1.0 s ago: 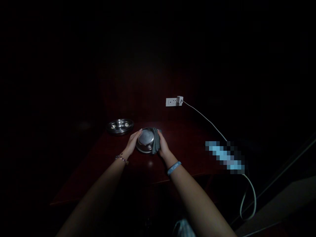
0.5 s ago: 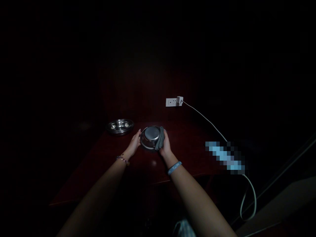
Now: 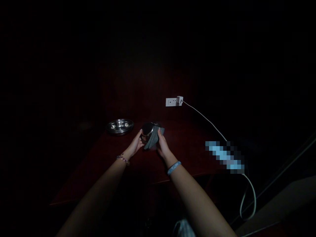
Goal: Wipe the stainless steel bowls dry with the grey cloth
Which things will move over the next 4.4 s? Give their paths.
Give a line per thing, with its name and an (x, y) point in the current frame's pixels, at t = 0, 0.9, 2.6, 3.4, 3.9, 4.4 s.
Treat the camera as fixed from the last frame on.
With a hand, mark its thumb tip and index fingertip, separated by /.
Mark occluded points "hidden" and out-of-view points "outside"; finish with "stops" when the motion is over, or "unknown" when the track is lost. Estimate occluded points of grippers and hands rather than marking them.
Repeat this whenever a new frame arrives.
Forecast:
grey cloth: (153, 138) (154, 140) (157, 138) (157, 140) (152, 141) (145, 141)
left hand: (143, 128)/(147, 131) (144, 130)/(144, 131) (145, 130)/(144, 129) (144, 131)/(143, 127) (144, 129)/(143, 127) (138, 127)/(140, 127)

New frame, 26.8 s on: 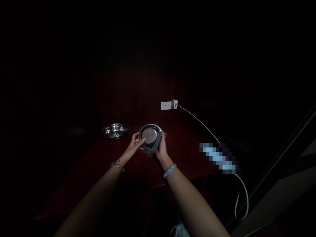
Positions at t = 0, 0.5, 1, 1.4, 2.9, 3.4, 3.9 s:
stainless steel bowl: (150, 137) (148, 136) (144, 140) (142, 143) (145, 141) stops
grey cloth: (157, 143) (155, 144) (153, 145) (152, 147) (154, 145) stops
left hand: (145, 139)/(141, 133) (143, 138)/(139, 129) (138, 136)/(139, 129) (136, 135)/(139, 131) (131, 131)/(136, 132) (143, 137)/(140, 133) (144, 139)/(141, 130)
right hand: (161, 131)/(154, 131) (158, 130)/(150, 131) (154, 130)/(146, 132) (150, 131)/(144, 135) (155, 130)/(149, 133) stops

